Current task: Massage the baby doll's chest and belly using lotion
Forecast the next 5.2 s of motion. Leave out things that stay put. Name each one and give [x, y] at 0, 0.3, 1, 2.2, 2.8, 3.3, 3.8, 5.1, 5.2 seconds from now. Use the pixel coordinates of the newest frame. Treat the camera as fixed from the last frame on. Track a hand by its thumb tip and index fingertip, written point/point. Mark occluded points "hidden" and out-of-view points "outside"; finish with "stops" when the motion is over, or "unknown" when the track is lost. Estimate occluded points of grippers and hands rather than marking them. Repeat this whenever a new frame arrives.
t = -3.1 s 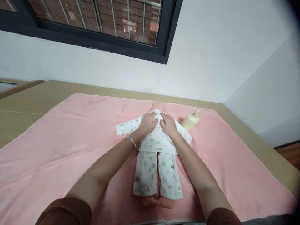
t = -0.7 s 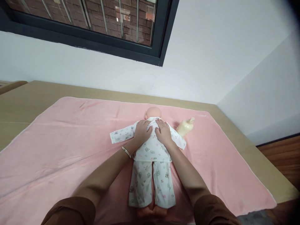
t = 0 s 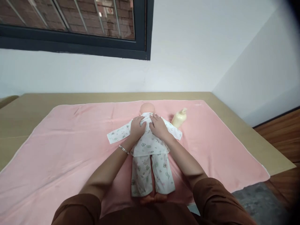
left hand: [144, 121]/[145, 117] [164, 120]/[166, 116] [174, 116]/[179, 118] [145, 118]/[157, 118] [152, 128]/[157, 122] unknown
right hand: [151, 123]/[149, 115] [174, 115]/[172, 103] [182, 116]/[178, 113] [134, 155]/[138, 129] [134, 171]/[129, 142] [147, 138]/[145, 117] [145, 129]/[142, 120] [147, 124]/[145, 117] [148, 123]/[149, 115]

